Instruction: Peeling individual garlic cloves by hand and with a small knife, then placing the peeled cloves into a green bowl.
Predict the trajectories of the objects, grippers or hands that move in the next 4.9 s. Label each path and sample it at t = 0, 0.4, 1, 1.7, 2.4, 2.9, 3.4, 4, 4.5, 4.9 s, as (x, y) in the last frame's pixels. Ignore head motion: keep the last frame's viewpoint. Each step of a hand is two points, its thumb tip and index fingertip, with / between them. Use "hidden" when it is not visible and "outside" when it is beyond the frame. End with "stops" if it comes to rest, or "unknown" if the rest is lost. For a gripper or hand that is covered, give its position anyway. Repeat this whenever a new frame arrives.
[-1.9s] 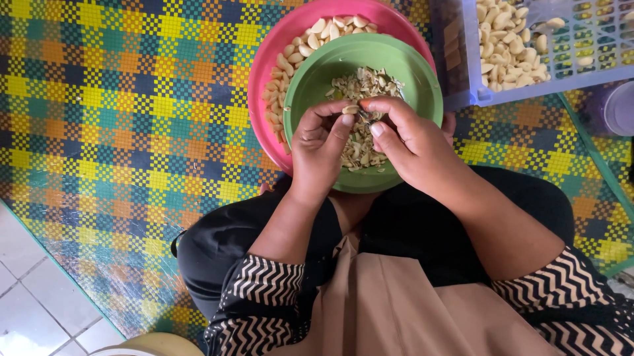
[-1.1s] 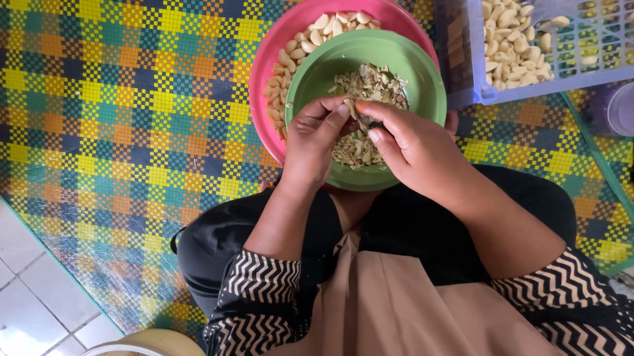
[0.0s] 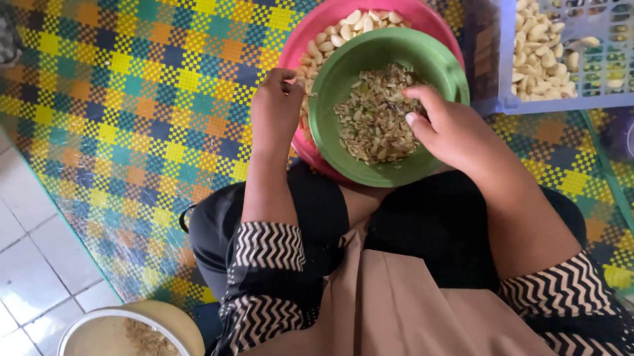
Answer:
small knife with black and red handle: (417, 111) (433, 93) (449, 87) (403, 106) (392, 115) (394, 113) (413, 100) (390, 116) (394, 112) (406, 105)
left hand: (297, 83)/(292, 78) (366, 105)/(373, 93) (393, 113)/(397, 99) (376, 109)/(377, 93) (384, 112)/(384, 92) (383, 113)/(383, 95) (377, 108)/(381, 88) (378, 111)/(380, 90) (380, 115)/(377, 94) (375, 112)/(376, 92)
right hand: (411, 125)/(407, 100) (443, 107)/(423, 88) (456, 102)/(442, 77) (404, 117)/(392, 92) (399, 121)/(388, 98) (401, 121)/(394, 102) (417, 106)/(403, 93) (395, 127)/(393, 101) (400, 122)/(394, 100) (409, 113)/(397, 93)

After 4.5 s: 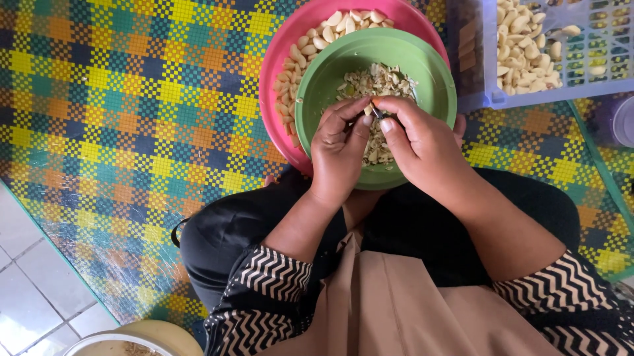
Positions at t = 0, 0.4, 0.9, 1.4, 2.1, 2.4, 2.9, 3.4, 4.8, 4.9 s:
small knife with black and red handle: (380, 115) (392, 107) (376, 119) (398, 99) (375, 113) (378, 109) (372, 116) (388, 100) (409, 89) (409, 90)
garlic clove: (369, 110) (366, 105) (364, 108) (361, 105) (361, 102) (362, 103) (351, 98) (319, 88) hidden hidden
left hand: (367, 118)/(363, 98) (362, 115)/(361, 95) (363, 119)/(356, 101) (349, 111)/(353, 97) (354, 111)/(352, 99) (358, 111)/(356, 101) (344, 106)/(344, 94) (314, 94)/(313, 86) (366, 116)/(375, 96) (363, 112)/(372, 94)
right hand: (388, 125)/(380, 102) (396, 115)/(383, 95) (384, 123)/(378, 102) (403, 107)/(389, 91) (388, 119)/(377, 97) (387, 116)/(376, 97) (384, 121)/(371, 92) (391, 114)/(385, 99) (413, 99)/(404, 76) (415, 98)/(404, 74)

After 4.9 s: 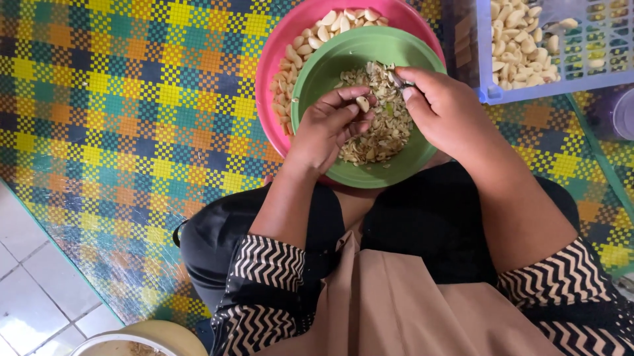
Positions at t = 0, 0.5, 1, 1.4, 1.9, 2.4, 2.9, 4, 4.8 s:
small knife with black and red handle: (402, 85) (380, 108) (384, 111) (383, 108) (381, 103) (400, 94) (405, 100) (388, 104) (389, 102)
garlic clove: (363, 104) (362, 91) (368, 96) (370, 97) (367, 90) (307, 75) hidden hidden hidden
left hand: (358, 109)/(366, 90) (360, 104)/(360, 79) (370, 110)/(367, 82) (368, 108)/(367, 81) (363, 103)/(365, 80) (311, 85)/(304, 65) (364, 136)/(362, 133) (369, 103)/(370, 88) (377, 104)/(368, 87)
right hand: (409, 93)/(397, 70) (393, 118)/(375, 90) (396, 117)/(376, 91) (393, 116)/(378, 92) (393, 109)/(375, 90) (404, 96)/(388, 76) (403, 107)/(398, 87) (398, 110)/(383, 85) (397, 108)/(382, 92)

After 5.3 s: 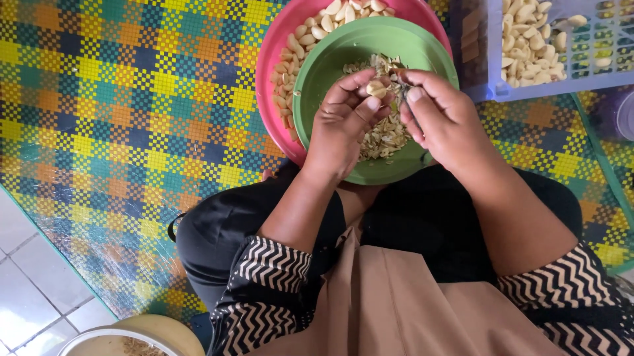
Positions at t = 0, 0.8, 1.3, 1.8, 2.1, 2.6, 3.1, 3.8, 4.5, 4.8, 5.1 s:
small knife with black and red handle: (406, 90) (390, 109) (391, 108) (396, 106) (395, 108) (393, 104) (395, 104) (397, 98) (394, 107) stops
left hand: (375, 102)/(372, 74) (380, 103)/(379, 79) (380, 104)/(381, 81) (378, 104)/(377, 80) (369, 102)/(370, 75) (375, 103)/(371, 74) (372, 96)/(385, 84) (386, 105)/(385, 90) (380, 101)/(379, 83) (380, 105)/(379, 72) (380, 106)/(382, 77)
right hand: (411, 94)/(395, 76) (398, 116)/(390, 85) (399, 116)/(393, 86) (406, 112)/(389, 86) (404, 114)/(386, 88) (401, 112)/(387, 80) (403, 111)/(391, 85) (404, 107)/(393, 82) (402, 114)/(391, 91) stops

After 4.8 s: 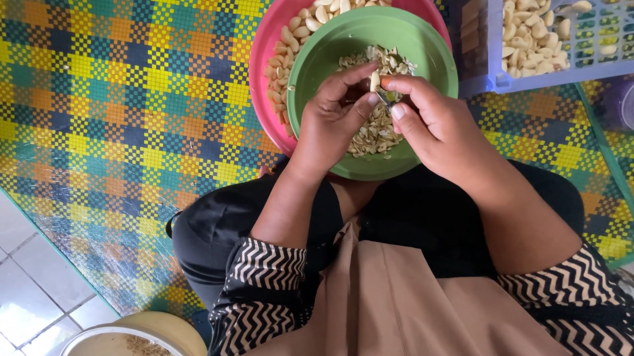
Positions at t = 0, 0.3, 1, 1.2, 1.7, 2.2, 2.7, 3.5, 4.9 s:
garlic clove: (374, 81) (374, 85) (371, 90) (370, 91) (368, 93) (367, 95) (363, 97) (369, 92) (362, 86)
left hand: (375, 100)/(373, 66) (374, 101)/(376, 71) (373, 104)/(374, 80) (370, 104)/(370, 83) (370, 106)/(369, 84) (367, 106)/(364, 85) (356, 104)/(365, 84) (371, 105)/(373, 83) (361, 98)/(362, 71)
right hand: (397, 112)/(385, 84) (398, 113)/(384, 87) (398, 114)/(383, 90) (395, 116)/(387, 91) (399, 117)/(384, 93) (402, 117)/(383, 98) (399, 121)/(381, 93) (400, 118)/(379, 93) (396, 116)/(376, 85)

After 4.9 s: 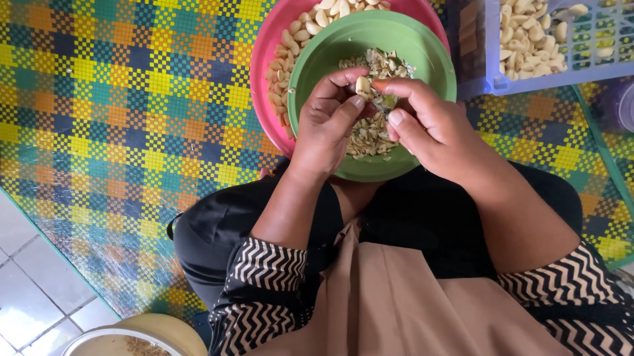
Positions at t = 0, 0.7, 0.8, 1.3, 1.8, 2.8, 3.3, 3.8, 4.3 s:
small knife with black and red handle: (385, 110) (384, 108) (382, 107) (398, 95) (385, 108) (389, 106) (398, 92) (396, 110) (394, 108)
garlic clove: (363, 87) (363, 88) (363, 89) (359, 85) (370, 88) (375, 89) (368, 85) (373, 88) (376, 91)
left hand: (361, 99)/(362, 72) (362, 101)/(365, 73) (362, 101)/(363, 75) (356, 97)/(353, 69) (368, 101)/(370, 74) (372, 103)/(381, 72) (364, 98)/(370, 68) (366, 102)/(374, 82) (367, 103)/(377, 83)
right hand: (395, 117)/(376, 86) (394, 115)/(380, 89) (393, 116)/(377, 89) (409, 97)/(389, 79) (395, 114)/(381, 88) (399, 111)/(385, 84) (405, 94)/(384, 71) (405, 107)/(384, 74) (406, 105)/(382, 77)

